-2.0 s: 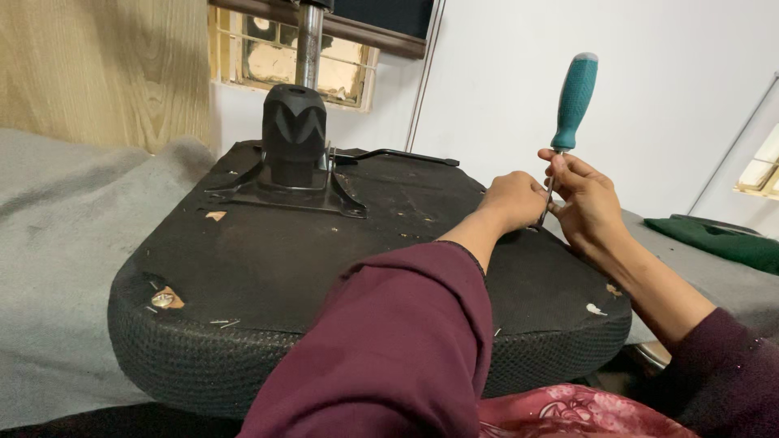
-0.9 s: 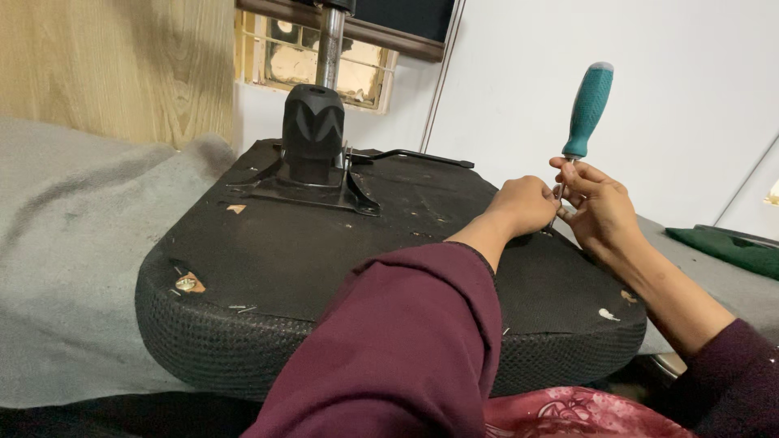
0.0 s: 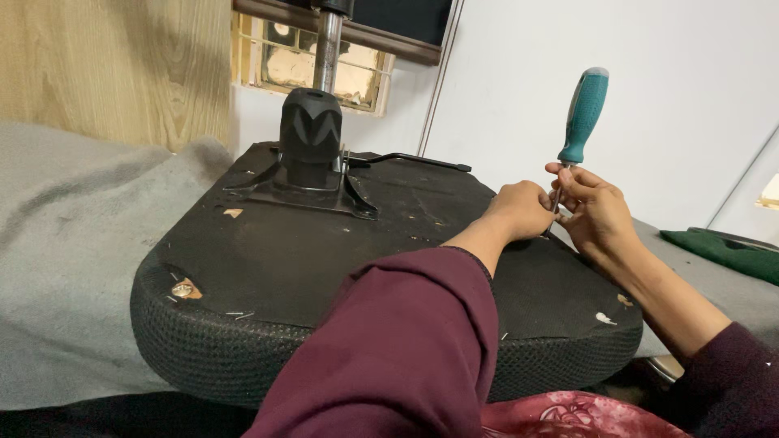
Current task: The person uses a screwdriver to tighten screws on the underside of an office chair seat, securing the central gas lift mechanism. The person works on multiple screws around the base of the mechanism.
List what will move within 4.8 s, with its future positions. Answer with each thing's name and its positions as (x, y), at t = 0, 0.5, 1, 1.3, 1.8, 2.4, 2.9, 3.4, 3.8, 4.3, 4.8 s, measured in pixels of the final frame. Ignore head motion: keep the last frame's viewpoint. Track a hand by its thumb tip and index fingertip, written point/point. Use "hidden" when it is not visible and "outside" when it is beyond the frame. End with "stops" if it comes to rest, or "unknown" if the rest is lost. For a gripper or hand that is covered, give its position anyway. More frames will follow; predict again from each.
teal and grey screwdriver: (573, 148) (570, 150) (568, 150) (576, 150) (577, 148) (572, 149) (582, 153) (589, 150) (605, 151) (593, 159) (598, 156)
left hand: (553, 216)/(546, 217) (549, 222)/(546, 218) (554, 224)/(540, 218) (562, 220)/(542, 220) (543, 227)/(536, 220) (545, 227)/(538, 222) (549, 223)/(546, 216) (534, 231)/(537, 222) (543, 229)/(536, 219) (561, 210)/(535, 212) (570, 212)/(537, 208)
right hand: (563, 169)/(548, 170) (570, 172)/(553, 172) (564, 174)/(553, 175) (572, 172)/(558, 172) (572, 170)/(559, 171) (569, 172)/(556, 174) (576, 173)/(564, 175) (581, 169)/(572, 173) (594, 168)/(582, 174) (580, 185)/(576, 182) (584, 176)/(575, 181)

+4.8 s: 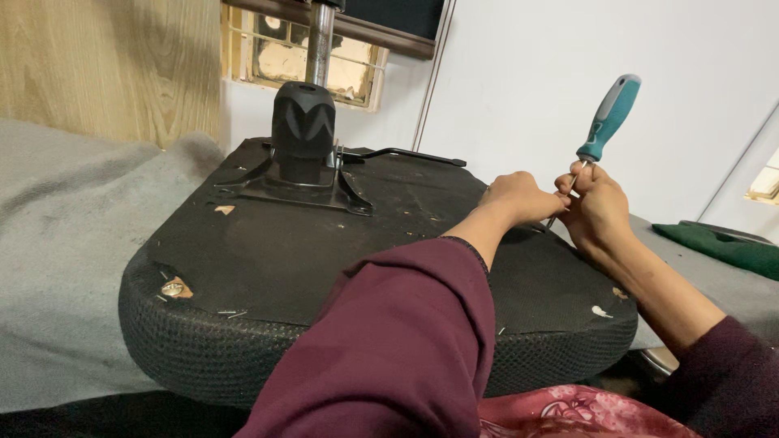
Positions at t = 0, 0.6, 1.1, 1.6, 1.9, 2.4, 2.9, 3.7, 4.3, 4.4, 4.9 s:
teal and grey screwdriver: (593, 148) (565, 160) (565, 165) (576, 155) (576, 148) (576, 141) (557, 144) (581, 148) (563, 143) (565, 144) (570, 146)
left hand: (566, 205)/(532, 201) (557, 210)/(533, 213) (540, 220)/(530, 216) (532, 218)/(528, 208) (532, 220)/(529, 211) (534, 221)/(529, 214) (535, 218)/(532, 208) (540, 219)/(533, 208) (549, 224)/(528, 206) (551, 219)/(527, 202) (543, 216)/(532, 205)
right hand: (579, 168)/(571, 174) (560, 184)/(554, 182) (570, 185)/(562, 185) (572, 179)/(565, 175) (575, 164)/(562, 170) (570, 159)/(558, 166) (556, 162)/(548, 172) (561, 167)/(554, 165) (562, 164)/(549, 168) (555, 165)/(552, 169) (587, 154)/(559, 162)

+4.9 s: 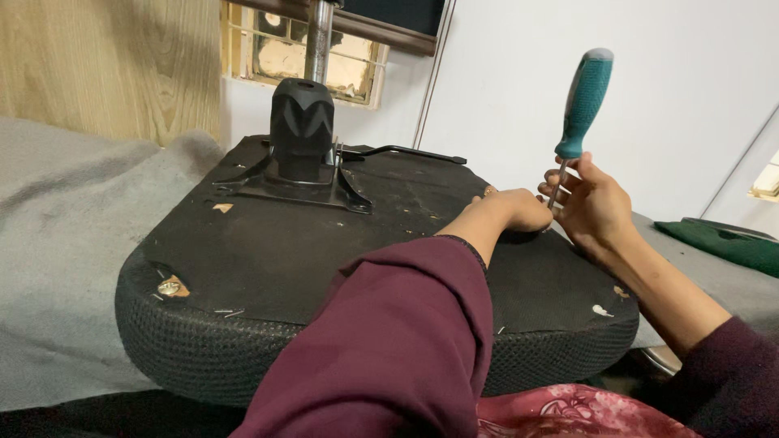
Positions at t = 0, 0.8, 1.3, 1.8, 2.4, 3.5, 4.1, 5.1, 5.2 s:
teal and grey screwdriver: (571, 144) (601, 145) (595, 147) (609, 151) (606, 151) (607, 152) (621, 165) (590, 146) (583, 145)
left hand: (543, 215)/(532, 204) (544, 230)/(528, 215) (537, 222)/(525, 211) (533, 224)/(530, 215) (538, 224)/(534, 218) (541, 218)/(553, 214) (538, 221)/(543, 221) (538, 224)/(526, 219) (536, 222)/(525, 219)
right hand: (587, 152)/(559, 160) (616, 146)/(578, 156) (608, 151)/(575, 164) (622, 155)/(586, 166) (621, 156)/(586, 168) (620, 156)/(598, 167) (625, 167)/(602, 183) (611, 143)/(577, 172) (610, 142)/(577, 174)

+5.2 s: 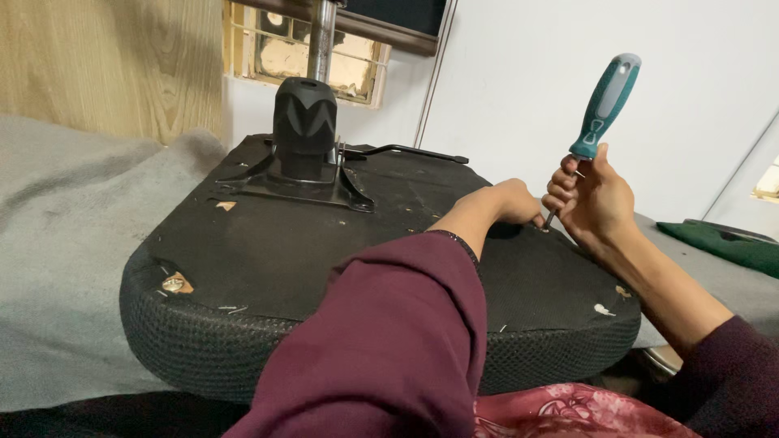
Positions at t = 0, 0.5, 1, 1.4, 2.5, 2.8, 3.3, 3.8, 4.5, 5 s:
teal and grey screwdriver: (585, 145) (578, 143) (573, 141) (617, 165) (587, 147) (600, 142) (595, 139) (583, 138) (578, 144) (565, 140)
left hand: (538, 222)/(527, 219) (538, 223)/(526, 220) (540, 223)/(523, 213) (544, 227)/(524, 212) (544, 230)/(536, 218) (549, 231)/(537, 225) (547, 227)/(541, 210) (553, 228)/(544, 210) (538, 220)/(541, 207) (543, 225)/(540, 210)
right hand: (612, 142)/(579, 174) (606, 136)/(566, 167) (599, 138)/(562, 171) (576, 153)/(581, 179) (567, 163)/(562, 174) (579, 156)/(562, 157) (576, 153)/(561, 152) (568, 162)/(573, 165) (571, 163)/(556, 168) (559, 164)/(554, 167)

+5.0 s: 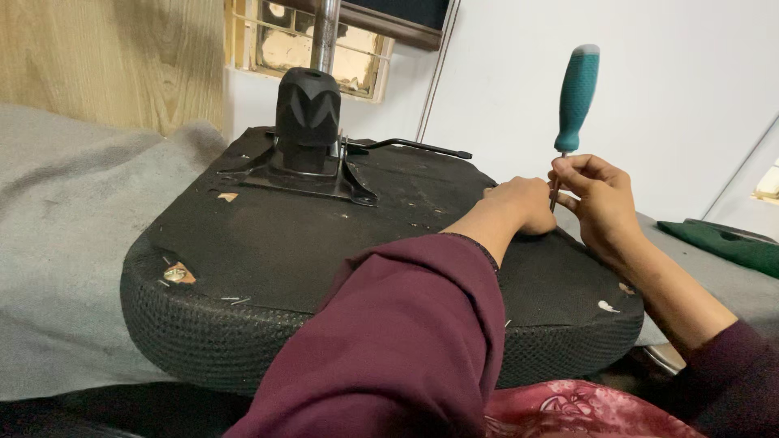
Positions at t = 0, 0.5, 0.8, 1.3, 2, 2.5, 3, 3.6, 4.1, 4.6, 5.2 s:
teal and grey screwdriver: (567, 137) (566, 139) (567, 137) (577, 138) (574, 138) (576, 139) (578, 140) (581, 139) (582, 139) (615, 142) (590, 142)
right hand: (561, 162)/(556, 164) (554, 166)/(556, 167) (566, 160)/(554, 165) (568, 159)/(555, 163) (569, 161)/(555, 161) (572, 160)/(560, 161) (568, 160)/(561, 161) (569, 160)/(560, 160) (565, 161)/(565, 157) (604, 138)/(577, 144) (607, 142)/(587, 136)

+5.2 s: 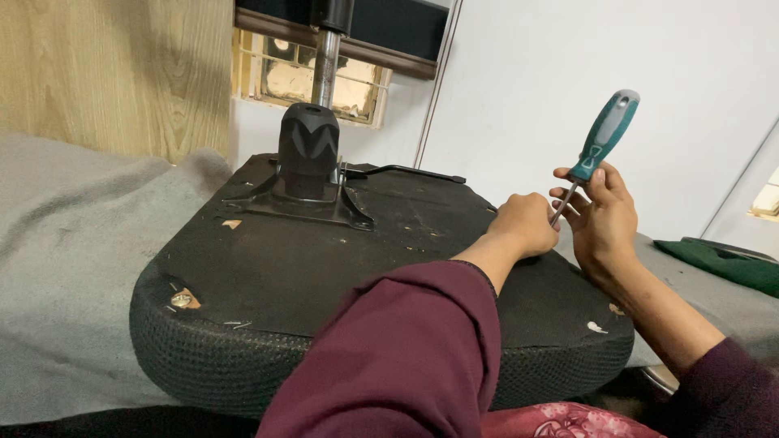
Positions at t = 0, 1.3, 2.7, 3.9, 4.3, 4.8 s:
teal and grey screwdriver: (584, 168) (637, 179) (606, 217) (610, 206) (510, 162) (275, 111)
left hand: (549, 232)/(550, 228) (546, 239)/(555, 236) (532, 211)/(531, 204) (618, 315)/(591, 307) (513, 290)/(501, 258) (224, 245)/(251, 234)
right hand: (600, 167)/(581, 162) (625, 168)/(613, 174) (574, 225)/(578, 230) (617, 189)/(599, 194) (509, 158)/(498, 147) (283, 96)/(255, 58)

